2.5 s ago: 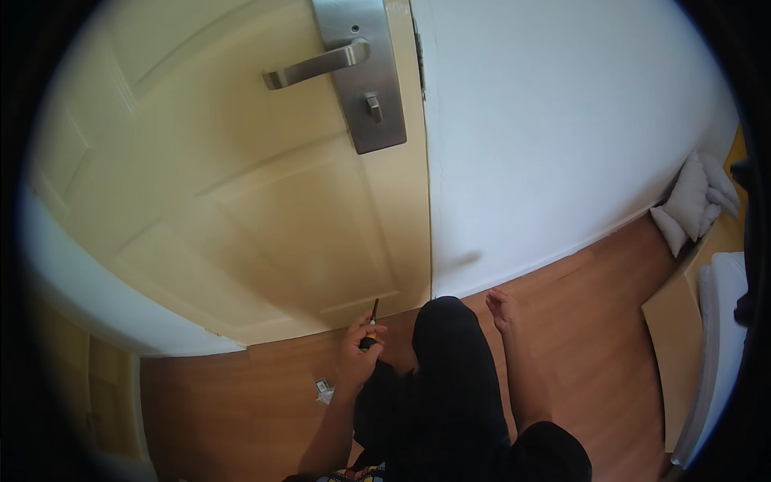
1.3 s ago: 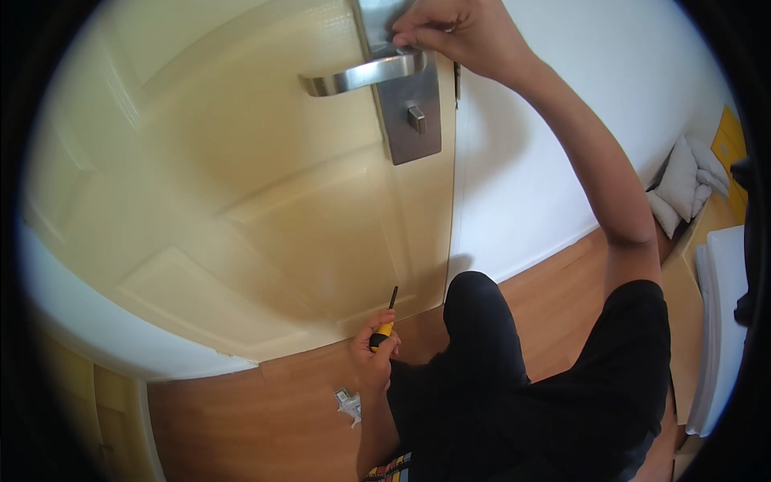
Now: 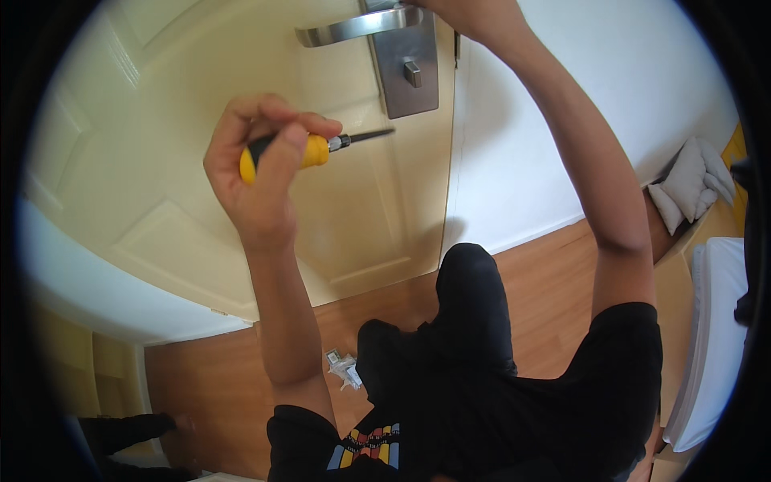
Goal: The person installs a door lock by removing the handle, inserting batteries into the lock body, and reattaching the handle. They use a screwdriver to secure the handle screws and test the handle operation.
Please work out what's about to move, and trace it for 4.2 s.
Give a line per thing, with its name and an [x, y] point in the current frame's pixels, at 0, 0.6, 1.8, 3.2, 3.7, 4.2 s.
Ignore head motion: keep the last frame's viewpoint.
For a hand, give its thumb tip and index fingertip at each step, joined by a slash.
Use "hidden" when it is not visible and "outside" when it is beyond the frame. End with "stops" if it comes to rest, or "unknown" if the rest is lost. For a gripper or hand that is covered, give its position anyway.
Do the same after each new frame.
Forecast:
yellow and black screwdriver: [316, 149] [373, 90] [380, 88] [487, 185] [508, 60] outside
left hand: [300, 135]/[287, 113] [399, 31]/[402, 18] [403, 27]/[380, 25] [413, 17]/[386, 2] [407, 26]/[388, 1] [411, 24]/[389, 5]
right hand: outside outside [371, 82]/[379, 56] [497, 188]/[479, 144] [496, 67]/[515, 24] outside

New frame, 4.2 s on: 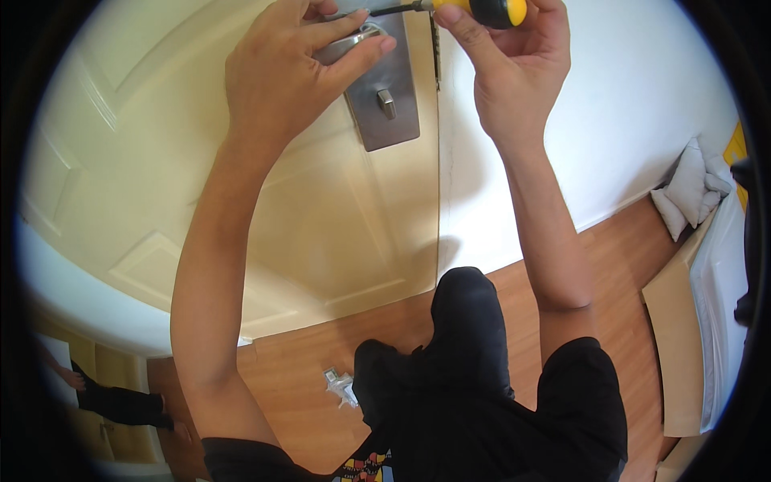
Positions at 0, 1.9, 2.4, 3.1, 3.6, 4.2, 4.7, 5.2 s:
yellow and black screwdriver: [452, 5] [423, 12] [413, 21] [407, 7] [422, 19] [398, 24] [412, 16] [421, 23]
small metal screw: [367, 13] hidden [353, 13] [343, 16] [365, 12] stops
left hand: [381, 46]/[359, 26] [377, 48]/[347, 24] [373, 43]/[356, 24] [368, 49]/[359, 24] [370, 71]/[234, 70] [375, 65]/[264, 50] stops
right hand: [448, 13]/outside [438, 24]/[492, 33] [408, 33]/[482, 48] [410, 14]/[453, 52] [453, 42]/[461, 22] [421, 31]/[450, 13] [408, 16]/[453, 43] [422, 28]/[460, 20]

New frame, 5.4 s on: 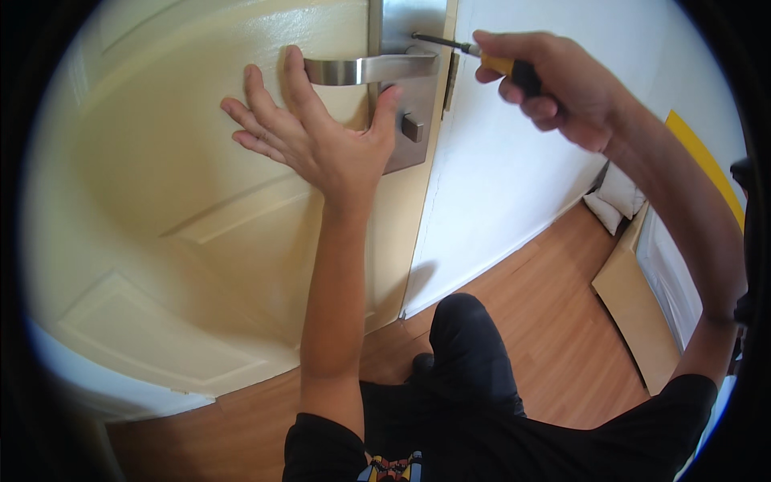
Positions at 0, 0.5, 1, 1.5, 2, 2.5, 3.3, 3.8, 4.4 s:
yellow and black screwdriver: [485, 57] [473, 45] [464, 59] [477, 57] [432, 44] [477, 57] [484, 58] [458, 53] [496, 62]
right hand: [472, 42]/[490, 81] [471, 46]/[496, 69] [484, 83]/[506, 80] [473, 71]/[504, 86] [467, 80]/[489, 81] [474, 63]/[504, 79] [496, 56]/[494, 81] [487, 75]/[493, 53] [488, 69]/[501, 59]

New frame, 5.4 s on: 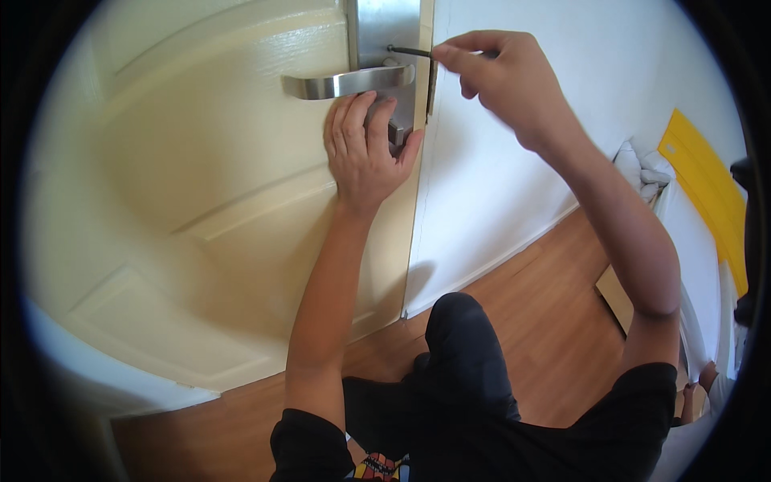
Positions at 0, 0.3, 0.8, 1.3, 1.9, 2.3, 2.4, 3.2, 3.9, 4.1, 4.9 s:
yellow and black screwdriver: [434, 54] [445, 65] [422, 55] [453, 68] [423, 61] [453, 68] [443, 66] [459, 75] [473, 5] [528, 66] [432, 51]
left hand: [419, 131]/[390, 102] [413, 137]/[390, 112] [417, 137]/[395, 110] [416, 136]/[396, 111] [418, 137]/[395, 103] [416, 139]/[390, 81] [417, 139]/[390, 72] [418, 130]/[393, 66] [420, 126]/[400, 58] [419, 126]/[412, 50] [380, 92]/[402, 60]
right hand: [445, 60]/[452, 66] [442, 78]/[447, 76] [458, 72]/[458, 57] [459, 45]/[452, 70] [462, 87]/[469, 85] [449, 77]/[460, 81] [447, 69]/[456, 82] [452, 77]/[457, 91] [462, 33]/[472, 27] [519, 68]/[518, 48] [407, 58]/[427, 39]

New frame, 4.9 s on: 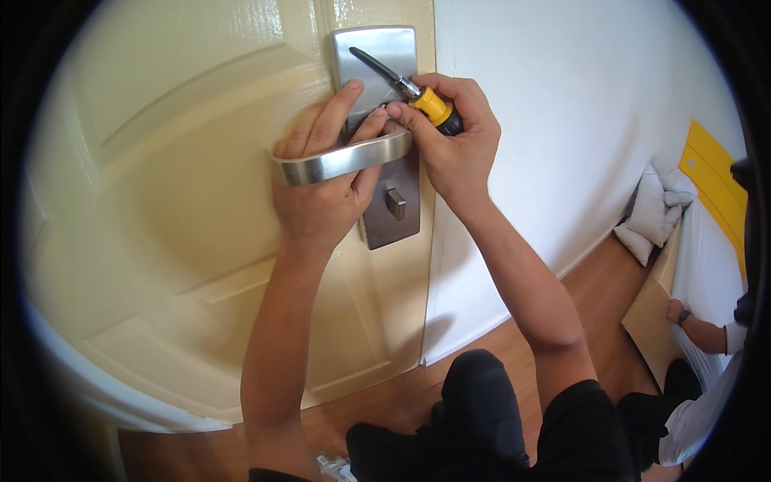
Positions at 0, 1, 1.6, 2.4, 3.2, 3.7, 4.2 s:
yellow and black screwdriver: [420, 99] [452, 148] [455, 116] [439, 143] [417, 126] [411, 120] [432, 118]
small metal screw: [384, 106] hidden [374, 90] [379, 100] [367, 95] [368, 91] [374, 90]
left hand: [369, 147]/[385, 113] [362, 164]/[366, 130] [364, 125]/[370, 94] [380, 135]/[381, 109] [366, 129]/[366, 102] [362, 124]/[368, 101] [364, 118]/[366, 101]
right hand: [394, 109]/[414, 85] [448, 149]/[448, 137] [454, 123]/[459, 110] [444, 157]/[451, 136] [417, 130]/[423, 123] [418, 122]/[417, 115] [439, 99]/[424, 105]

